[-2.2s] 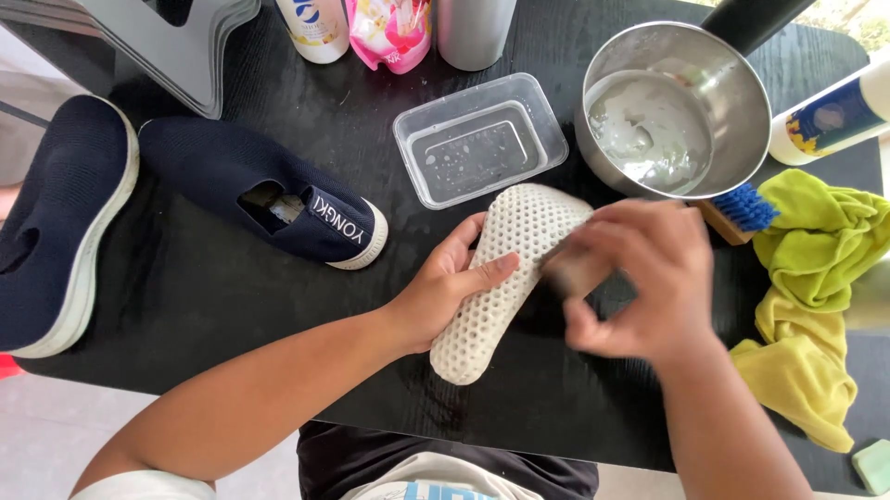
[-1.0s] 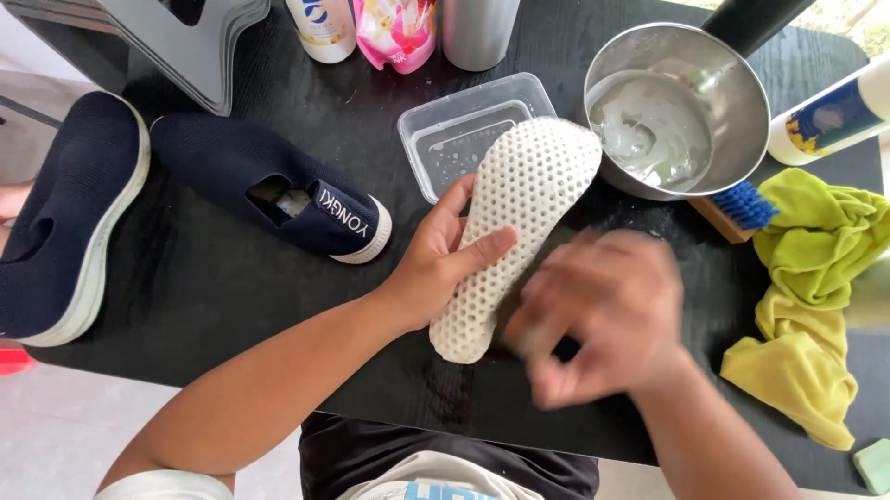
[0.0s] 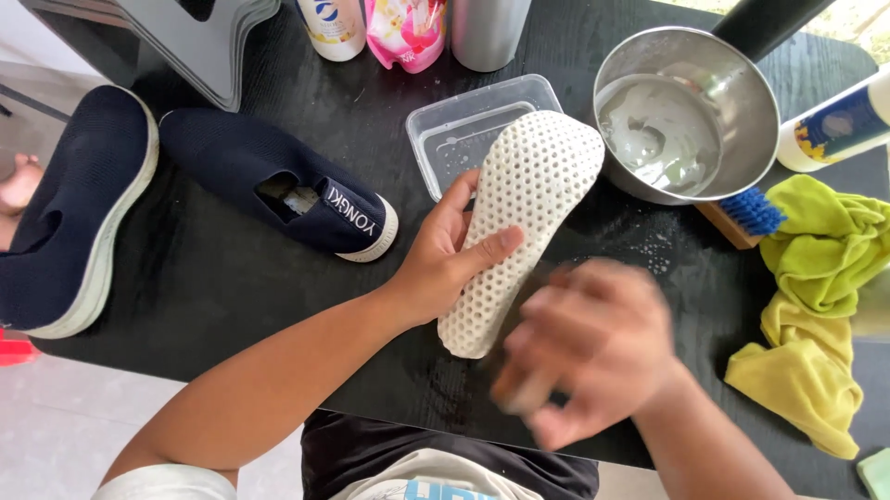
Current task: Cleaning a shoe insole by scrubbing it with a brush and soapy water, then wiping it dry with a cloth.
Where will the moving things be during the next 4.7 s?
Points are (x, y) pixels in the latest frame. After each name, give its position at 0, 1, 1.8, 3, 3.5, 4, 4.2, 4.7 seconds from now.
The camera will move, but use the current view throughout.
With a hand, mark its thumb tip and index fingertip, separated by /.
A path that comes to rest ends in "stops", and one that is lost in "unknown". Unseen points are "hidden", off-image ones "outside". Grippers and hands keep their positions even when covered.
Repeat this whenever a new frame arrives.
white perforated insole: (517, 231) (516, 229) (516, 231) (516, 225) (520, 210) (407, 158) (350, 179) (386, 246)
wooden brush with dark bristles: (535, 347) (587, 260) (575, 275) (605, 250) (578, 316) (629, 269) (608, 258) (606, 281)
left hand: (516, 237)/(508, 183) (516, 241)/(508, 183) (516, 241)/(508, 186) (516, 237)/(507, 178) (516, 239)/(503, 180) (482, 241)/(495, 218) (470, 244)/(444, 219) (473, 262)/(448, 249)
right hand: (534, 422)/(515, 345) (564, 319)/(586, 243) (553, 339)/(567, 263) (582, 304)/(603, 231) (562, 410)/(568, 304) (675, 317)/(628, 242) (616, 288)/(622, 235) (676, 280)/(591, 181)

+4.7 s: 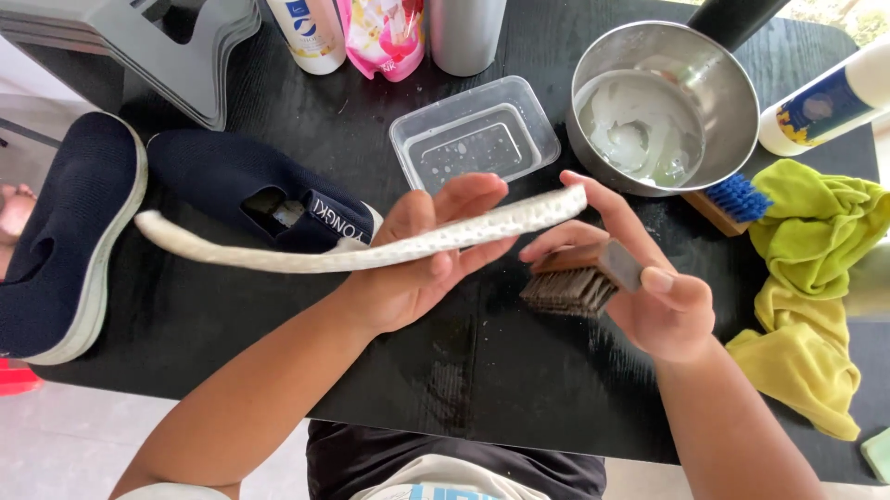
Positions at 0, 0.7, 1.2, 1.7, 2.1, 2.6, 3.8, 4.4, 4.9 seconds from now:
white perforated insole: (362, 256) (579, 231) (497, 275) (484, 277) (481, 273) (485, 275) (480, 273) (482, 272) (475, 276)
wooden brush with dark bristles: (581, 278) (720, 305) (626, 399) (607, 288) (631, 255) (614, 302) (587, 292) (638, 263) (586, 307)
left hand: (447, 266)/(423, 254) (526, 426)/(576, 358) (531, 309)/(596, 301) (534, 299)/(565, 261) (530, 287)/(562, 254) (528, 282)/(577, 263) (521, 294)/(553, 269) (524, 294)/(559, 269) (524, 301)/(559, 277)
right hand: (645, 273)/(564, 179) (777, 340)/(731, 233) (662, 464)/(593, 355) (574, 354)/(600, 285) (614, 299)/(632, 230) (613, 380)/(615, 276) (576, 339)/(575, 263) (626, 309)/(638, 231) (581, 367)/(578, 270)

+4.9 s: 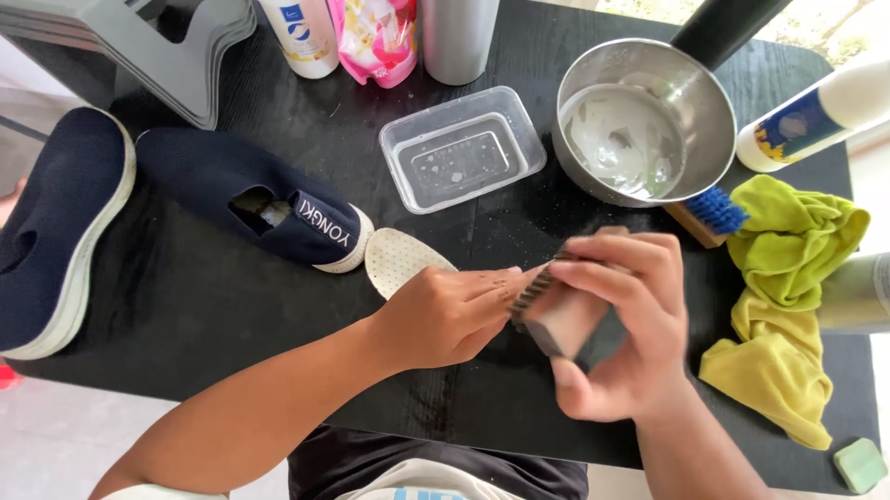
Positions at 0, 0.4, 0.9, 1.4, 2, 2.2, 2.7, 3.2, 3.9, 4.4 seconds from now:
white perforated insole: (459, 275) (460, 274) (461, 275) (464, 275) (456, 274) (479, 278) (504, 280) (500, 268) (501, 268) (496, 257)
wooden brush with dark bristles: (562, 306) (555, 302) (593, 255) (619, 238) (579, 265) (630, 253) (604, 294) (598, 300) (552, 319) (599, 300)
left hand: (506, 301)/(540, 277) (502, 301)/(536, 280) (504, 297)/(533, 274) (503, 296)/(538, 268) (497, 296)/(527, 277) (493, 314)/(503, 287) (528, 329)/(499, 287) (511, 304)/(506, 254) (518, 305)/(499, 295) (507, 293)/(490, 262)
right hand: (556, 363)/(556, 269) (543, 351)/(550, 270) (584, 277)/(594, 225) (627, 258)/(630, 207) (585, 299)/(589, 233) (673, 276)/(631, 215) (653, 347)/(600, 263) (642, 366)/(597, 264) (557, 377)/(529, 278) (644, 348)/(596, 255)

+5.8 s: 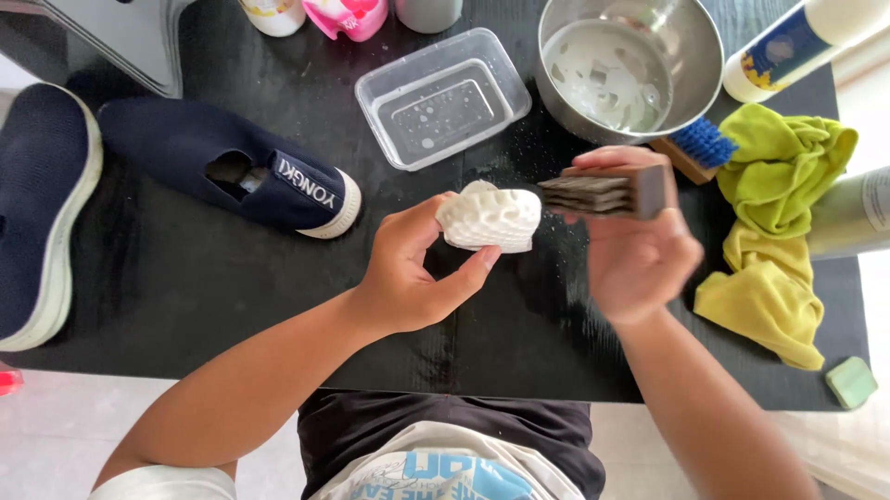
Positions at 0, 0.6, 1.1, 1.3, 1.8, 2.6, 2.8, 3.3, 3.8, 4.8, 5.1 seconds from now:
white perforated insole: (489, 221) (489, 222) (489, 216) (485, 210) (459, 196) (463, 202) (451, 195) (441, 185) (457, 201) (469, 210) (461, 219)
wooden brush with dark bristles: (606, 192) (631, 219) (580, 246) (573, 193) (570, 205) (548, 193) (532, 206) (544, 189) (546, 226) (608, 201) (591, 202)
left hand: (492, 249)/(484, 239) (502, 260)/(486, 226) (491, 245)/(509, 246) (484, 237)/(490, 234) (463, 212)/(450, 179) (474, 215)/(453, 157) (460, 206)/(439, 162) (455, 199)/(433, 161) (473, 219)/(459, 186) (485, 231)/(513, 214) (491, 238)/(513, 230)
right hand: (665, 217)/(598, 170) (724, 260)/(619, 190) (622, 298)/(580, 214) (593, 206)/(569, 167) (611, 234)/(576, 169) (578, 212)/(542, 174) (549, 208)/(530, 195) (565, 205)/(547, 171) (579, 251)/(539, 196) (635, 218)/(608, 162) (571, 237)/(589, 173)

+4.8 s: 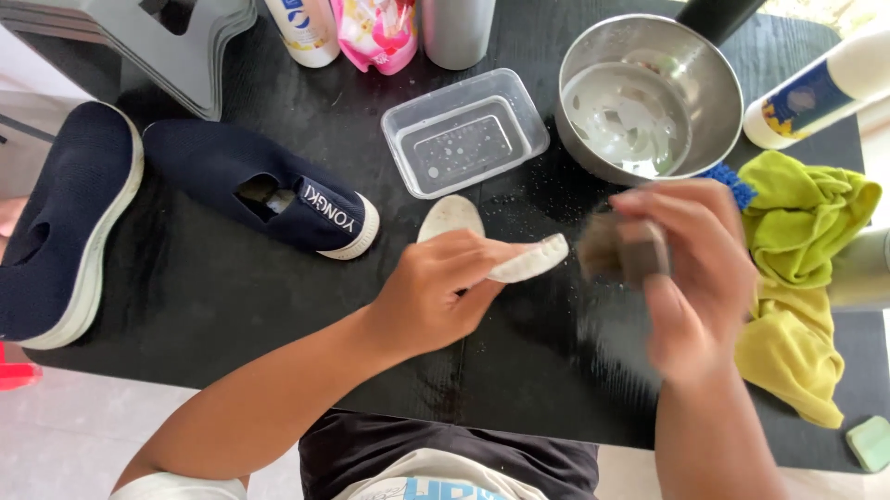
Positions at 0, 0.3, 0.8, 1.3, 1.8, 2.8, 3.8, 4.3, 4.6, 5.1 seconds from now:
white perforated insole: (487, 247) (478, 254) (477, 262) (464, 266) (476, 266) (476, 262) (498, 248) (485, 254) (483, 252) (513, 231)
wooden brush with dark bristles: (623, 250) (607, 250) (615, 276) (564, 290) (630, 236) (623, 250) (623, 290) (646, 226) (623, 247) (578, 231)
left hand: (501, 269)/(529, 254) (506, 275)/(529, 268) (517, 283)/(550, 275) (520, 282)/(545, 275) (518, 278)/(539, 272) (528, 277)/(550, 269) (546, 259)/(576, 255) (540, 266)/(560, 252) (538, 260)/(551, 265) (519, 246)/(527, 236)
right hand: (649, 270)/(625, 211) (585, 282)/(606, 220) (599, 326)/(614, 242) (536, 337)/(554, 251) (623, 269)/(635, 201) (625, 294)/(623, 204) (607, 364)/(627, 259) (623, 255)/(653, 191) (632, 299)/(626, 225) (604, 249)/(573, 209)

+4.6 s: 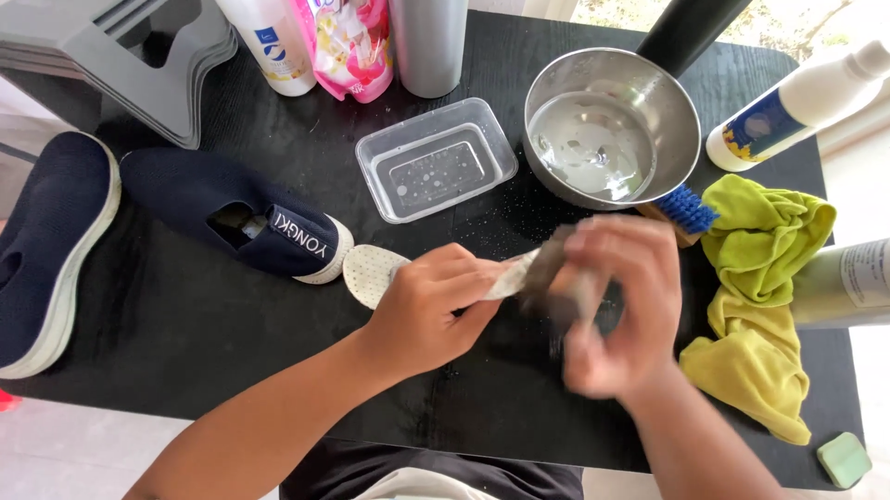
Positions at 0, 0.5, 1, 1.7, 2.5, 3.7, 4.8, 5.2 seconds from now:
white perforated insole: (442, 278) (468, 258) (441, 252) (462, 268) (475, 302) (445, 240) (473, 257) (473, 246)
wooden brush with dark bristles: (567, 275) (534, 256) (541, 297) (594, 252) (502, 313) (657, 218) (643, 344) (515, 351)
left hand: (495, 285)/(508, 289) (475, 273)/(481, 263) (449, 224)/(440, 200) (418, 210)/(486, 194) (466, 252)/(485, 291) (378, 203)/(420, 213) (461, 245)/(461, 213) (467, 248)/(468, 214)
right hand: (574, 326)/(572, 253) (557, 274)/(530, 234) (546, 356)/(545, 253) (630, 274)/(590, 229) (507, 329)/(515, 296) (683, 221)/(646, 179) (636, 365)/(668, 339) (529, 362)/(515, 341)

